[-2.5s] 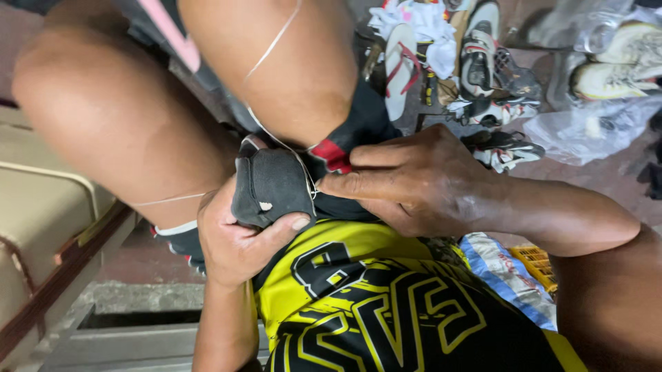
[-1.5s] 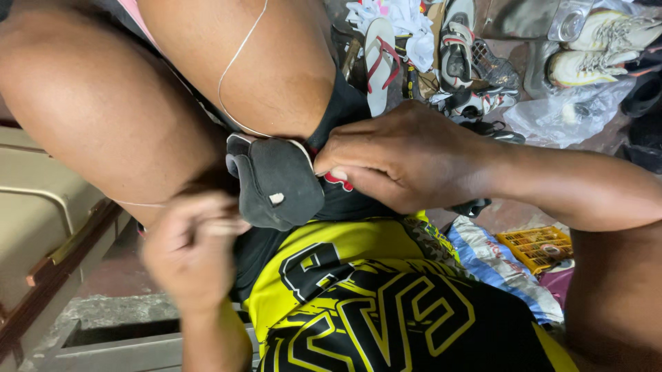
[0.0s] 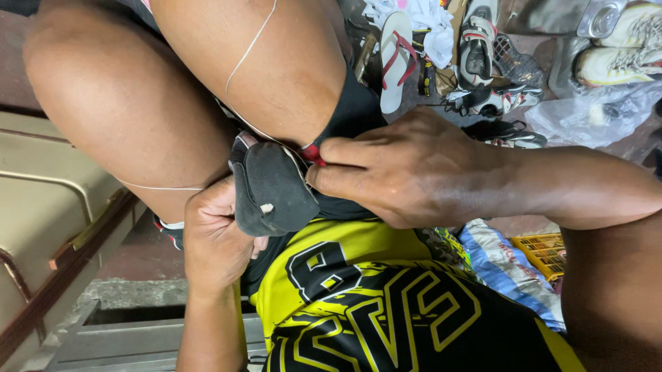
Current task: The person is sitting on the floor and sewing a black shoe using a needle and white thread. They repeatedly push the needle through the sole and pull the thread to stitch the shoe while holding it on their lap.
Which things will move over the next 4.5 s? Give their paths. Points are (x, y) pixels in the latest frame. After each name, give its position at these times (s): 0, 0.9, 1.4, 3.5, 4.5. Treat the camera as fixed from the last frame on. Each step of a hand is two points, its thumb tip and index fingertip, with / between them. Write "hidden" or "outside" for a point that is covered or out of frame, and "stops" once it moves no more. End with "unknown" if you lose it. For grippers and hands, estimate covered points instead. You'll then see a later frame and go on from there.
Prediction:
black shoe with pink stripe: (273, 186) (277, 176) (261, 176) (261, 176) (252, 180)
stitching awl needle: hidden (326, 160) (355, 154) hidden (311, 165)
white thread: (238, 114) (235, 110) (308, 160) (302, 146) (190, 210)
left hand: (271, 197)/(276, 194) (271, 190)/(279, 180) (228, 208)/(206, 193) (340, 220)/(229, 137) (163, 216)/(157, 263)
right hand: (353, 186)/(321, 175) (326, 184)/(366, 156) (356, 163)/(394, 143) (458, 36)/(456, 22) (286, 219)/(257, 137)

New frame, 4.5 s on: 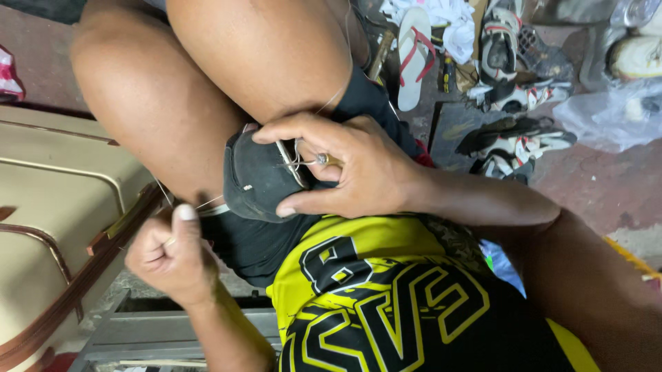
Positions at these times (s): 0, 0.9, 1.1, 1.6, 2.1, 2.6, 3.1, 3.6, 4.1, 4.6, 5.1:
black shoe with pink stripe: (261, 174) (256, 176) (259, 177) (268, 180) (282, 177) (270, 178) (226, 207) (220, 217) (224, 217) (232, 213) (297, 173)
stitching awl needle: (319, 160) (352, 147) (354, 136) (362, 91) (303, 83) (294, 58) (242, 124) (295, 211) (226, 247) (271, 221) (337, 182)
white thread: (207, 205) (291, 153) (290, 152) (310, 150) (329, 38) (312, 10) (295, 52) (236, 97) stops
left hand: (182, 210)/(177, 254) (254, 177)/(242, 181) (260, 183)/(255, 180) (282, 187)/(276, 158) (300, 183)/(298, 160) (276, 180)/(278, 157) (259, 206)/(230, 171) (219, 258)/(194, 197) (232, 264)/(210, 199) (269, 254)/(241, 176) (334, 209)/(311, 172)
right hand: (295, 212)/(267, 134) (342, 199)/(310, 91) (308, 206)/(273, 98) (341, 116)/(354, 141) (274, 95)/(298, 123) (275, 77)/(287, 102) (245, 139)/(243, 169) (299, 217)/(269, 204) (259, 240)/(222, 238) (328, 229)/(275, 217) (381, 194)/(343, 179)

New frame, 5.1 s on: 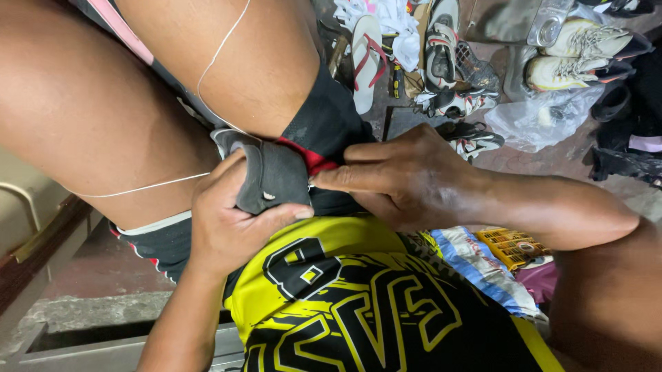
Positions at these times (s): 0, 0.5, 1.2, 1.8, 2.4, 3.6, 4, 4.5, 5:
black shoe with pink stripe: (271, 174) (274, 177) (282, 183) (267, 192) (268, 189) (251, 193) stops
stitching awl needle: (312, 183) (335, 172) (364, 158) (318, 179) hidden (339, 173) (287, 173) (304, 221) (332, 194)
white thread: (203, 88) (203, 88) (205, 108) (194, 90) (200, 94) (298, 169) (240, 202) (281, 149) (297, 164)
left hand: (310, 212)/(284, 173) (309, 220)/(278, 177) (239, 222)/(217, 218) (243, 201)/(250, 197) (271, 203)/(267, 189) (307, 201)/(301, 193) (199, 220)/(181, 197) (304, 231)/(267, 157) (315, 229)/(240, 149)
right hand: (358, 194)/(320, 179) (336, 181)/(332, 179) (353, 163)/(344, 160) (340, 185)/(316, 182) (345, 193)/(322, 181) (330, 198)/(370, 168) (283, 194)/(288, 183) (297, 238)/(293, 216) unknown

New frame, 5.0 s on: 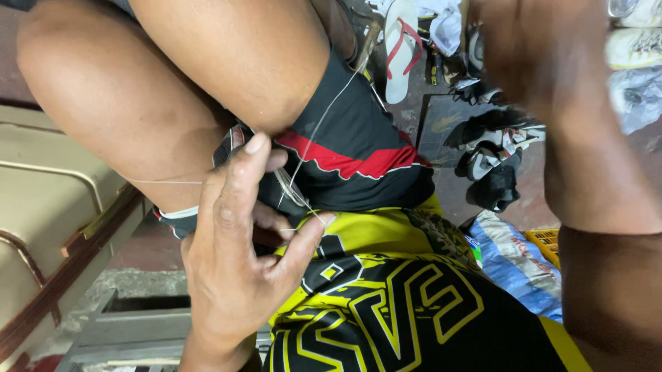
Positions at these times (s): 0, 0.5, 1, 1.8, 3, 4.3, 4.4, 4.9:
black shoe with pink stripe: (267, 178) (267, 178) (258, 181) (256, 188) (279, 182) (233, 201) (233, 200) (242, 199)
stitching awl needle: (345, 183) (378, 150) (321, 171) (289, 165) (306, 77) (253, 225) (253, 226) (274, 217)
white thread: (305, 153) (327, 166) (144, 203) (295, 167) (294, 18) (222, 111) stops
left hand: (329, 217)/(253, 140) (233, 200)/(219, 179) (166, 208)/(161, 244) (262, 204)/(259, 204) (298, 193)/(297, 177) (248, 246)/(229, 178) (251, 246)/(231, 180) (285, 243)/(251, 185)

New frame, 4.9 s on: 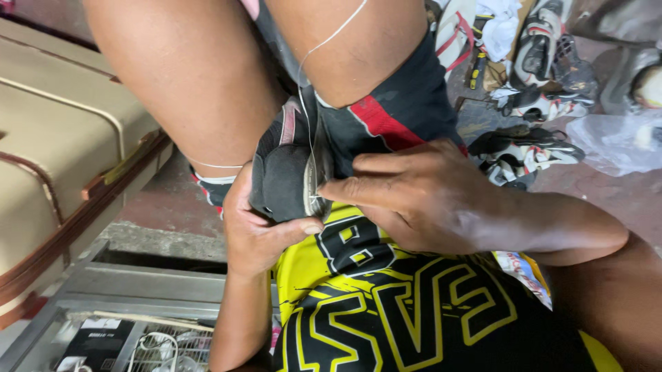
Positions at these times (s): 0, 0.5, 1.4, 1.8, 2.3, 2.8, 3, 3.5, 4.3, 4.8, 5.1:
black shoe with pink stripe: (290, 170) (336, 156) (348, 159) (352, 158) (336, 166) (335, 163) (337, 163) (331, 158) stops
stitching awl needle: (318, 195) (373, 170) (432, 152) (426, 150) (410, 149) (395, 148) (388, 148) (422, 151) (367, 155) (371, 164) (373, 169)
white thread: (302, 70) (302, 70) (287, 167) (293, 201) (308, 63) (307, 62) (307, 63) (393, 142) (329, 152) (367, 78) (385, 118)
left hand: (322, 223)/(292, 159) (376, 206)/(351, 151) (302, 188)/(280, 165) (240, 196)/(264, 203) (326, 173)/(338, 175) (330, 173)/(336, 173) (331, 174)/(338, 167) (283, 175)/(266, 159) (273, 163)/(268, 126) (372, 202)/(346, 99) (383, 204)/(333, 86)
right hand: (368, 208)/(328, 187) (407, 179)/(381, 168) (420, 159)/(397, 150) (418, 154)/(400, 152) (410, 169)/(384, 155) (402, 173)/(395, 155) (388, 170)/(416, 151) (412, 173)/(475, 149) (367, 165)/(370, 157) (361, 187)/(362, 168) (437, 101)/(425, 78)

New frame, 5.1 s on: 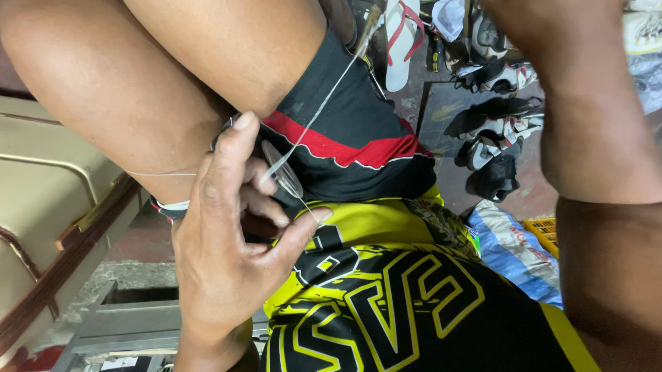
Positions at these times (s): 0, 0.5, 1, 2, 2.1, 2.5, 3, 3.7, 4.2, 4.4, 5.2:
black shoe with pink stripe: (267, 170) (267, 170) (269, 175) (266, 180) (264, 183) (277, 183) (284, 191) (211, 195) (218, 183) (219, 181) (251, 172)
stitching awl needle: (313, 183) (317, 192) (324, 164) (309, 157) (307, 161) (310, 141) (313, 110) (285, 210) (298, 190) (250, 214) (296, 195)
white thread: (302, 136) (293, 175) (210, 210) (316, 155) (311, 167) (300, 77) (301, 71) (249, 112) stops
left hand: (328, 216)/(239, 117) (310, 210)/(253, 139) (186, 207)/(180, 252) (264, 194)/(248, 229) (264, 200)/(248, 222) (297, 198)/(296, 186) (307, 200)/(302, 192) (265, 225)/(220, 165) (248, 239)/(208, 177) (249, 242)/(212, 177) (294, 225)/(265, 183)
right hand: (370, 106)/(349, 86) (330, 197)/(298, 129) (296, 214)/(274, 148) (304, 216)/(290, 132) (312, 208)/(313, 156) (324, 132)/(335, 156) (288, 139)/(315, 157) (275, 178)/(279, 214) (322, 180)/(295, 176) (284, 208)/(252, 206) (351, 205)/(306, 189)

